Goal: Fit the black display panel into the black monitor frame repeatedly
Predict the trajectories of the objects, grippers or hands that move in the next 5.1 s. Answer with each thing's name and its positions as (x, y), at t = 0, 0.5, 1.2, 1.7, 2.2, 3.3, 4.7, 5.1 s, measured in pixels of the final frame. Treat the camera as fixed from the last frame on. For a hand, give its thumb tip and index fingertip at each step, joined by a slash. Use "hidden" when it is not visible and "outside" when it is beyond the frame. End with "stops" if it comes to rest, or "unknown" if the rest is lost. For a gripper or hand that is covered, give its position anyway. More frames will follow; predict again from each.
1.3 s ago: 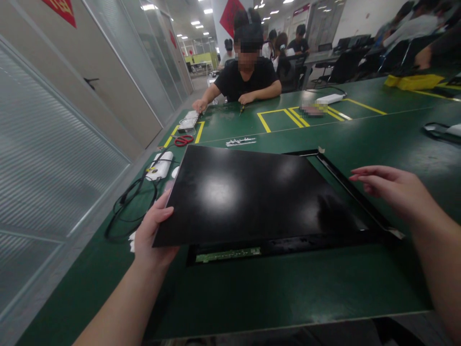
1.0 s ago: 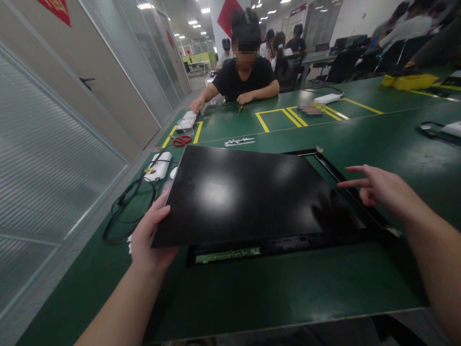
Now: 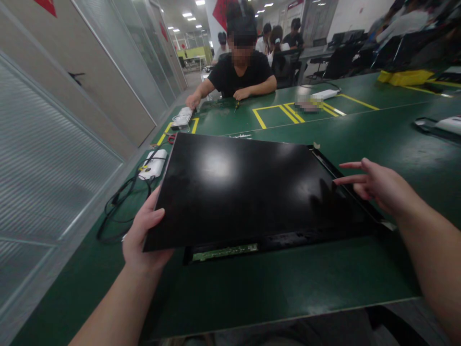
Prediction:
black display panel: (249, 188) (259, 191) (263, 190) (265, 188) (268, 188) (271, 191) stops
left hand: (166, 206)/(176, 178) (183, 212)/(185, 187) (190, 207)/(193, 187) (193, 205)/(195, 185) (197, 206)/(199, 184) (202, 212)/(202, 192) (205, 207)/(204, 187) (207, 211)/(205, 187)
right hand: (358, 161)/(340, 169) (365, 161)/(350, 167) (363, 163)/(353, 168) (360, 167)/(356, 171) unknown

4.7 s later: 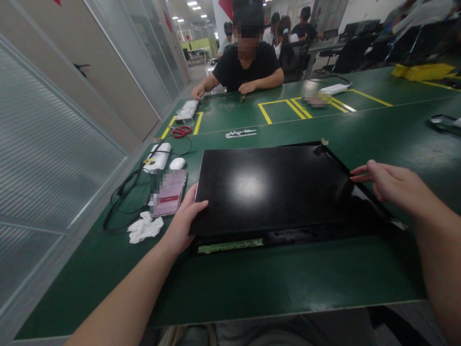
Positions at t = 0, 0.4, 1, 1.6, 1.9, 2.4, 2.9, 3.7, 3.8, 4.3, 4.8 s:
left hand: (209, 201)/(208, 181) (212, 205)/(209, 181) (213, 205)/(208, 181) (212, 201)/(210, 183) (215, 202)/(211, 184) (213, 200)/(210, 184) (214, 203)/(210, 185) (209, 198)/(210, 183) (208, 198)/(209, 183) (213, 205)/(211, 197) (213, 206)/(209, 197)

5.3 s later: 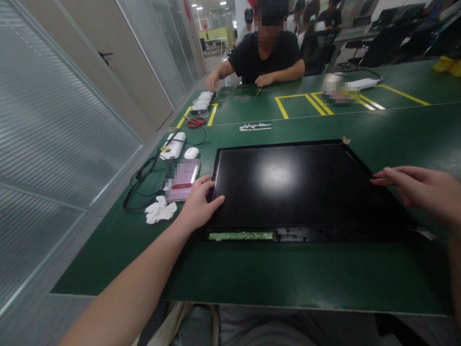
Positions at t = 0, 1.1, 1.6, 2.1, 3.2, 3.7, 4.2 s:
black display panel: (294, 185) (295, 185) (293, 185) (293, 186) (286, 182) stops
left hand: (222, 197)/(219, 187) (221, 199)/(220, 180) (230, 207)/(231, 189) (227, 204)/(221, 186) (212, 182)/(209, 169) (222, 187)/(214, 171) (217, 180)/(218, 170)
right hand: (380, 171)/(377, 180) (383, 172)/(377, 180) (382, 174)/(376, 180) (392, 173)/(385, 173) (377, 177)/(369, 178) stops

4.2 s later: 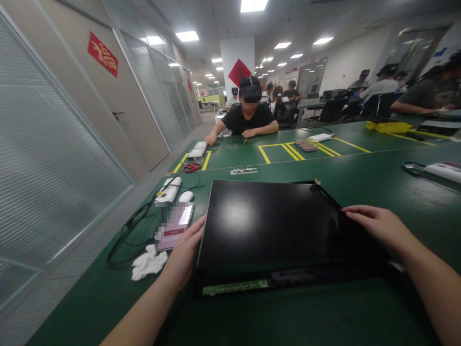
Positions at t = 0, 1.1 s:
left hand: (211, 225)/(212, 214) (211, 243)/(211, 209)

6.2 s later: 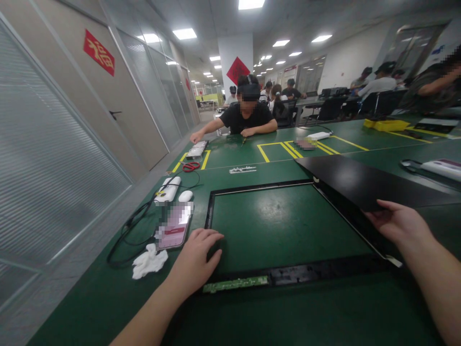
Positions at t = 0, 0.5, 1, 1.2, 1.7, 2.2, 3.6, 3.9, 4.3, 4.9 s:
black display panel: (367, 181) (371, 179) (363, 180) (348, 182) (327, 184) (328, 184) (269, 216) (266, 221) stops
left hand: (218, 249)/(226, 239) (219, 251)/(227, 240) (220, 252)/(228, 242) (221, 253)/(229, 242) (222, 253)/(230, 243) (221, 251)/(229, 239) (201, 226)/(197, 208) (204, 228)/(200, 209) stops
right hand: (375, 205)/(381, 199) (376, 201)/(387, 198) (370, 201)/(381, 199) (362, 201)/(371, 197) (351, 205)/(357, 200) (358, 204)/(364, 199) (355, 209)/(343, 202) (344, 213)/(338, 204) (353, 207)/(349, 199) (350, 208)/(348, 200)

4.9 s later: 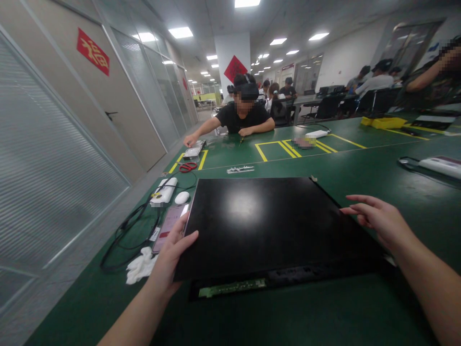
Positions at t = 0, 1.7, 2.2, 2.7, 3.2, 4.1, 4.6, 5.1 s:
left hand: (202, 229)/(197, 210) (207, 230)/(199, 210) (196, 223)/(195, 209) (194, 231)/(195, 207) (200, 232)/(199, 207) (207, 231)/(204, 210) (209, 234)/(205, 213) (209, 236)/(205, 216)

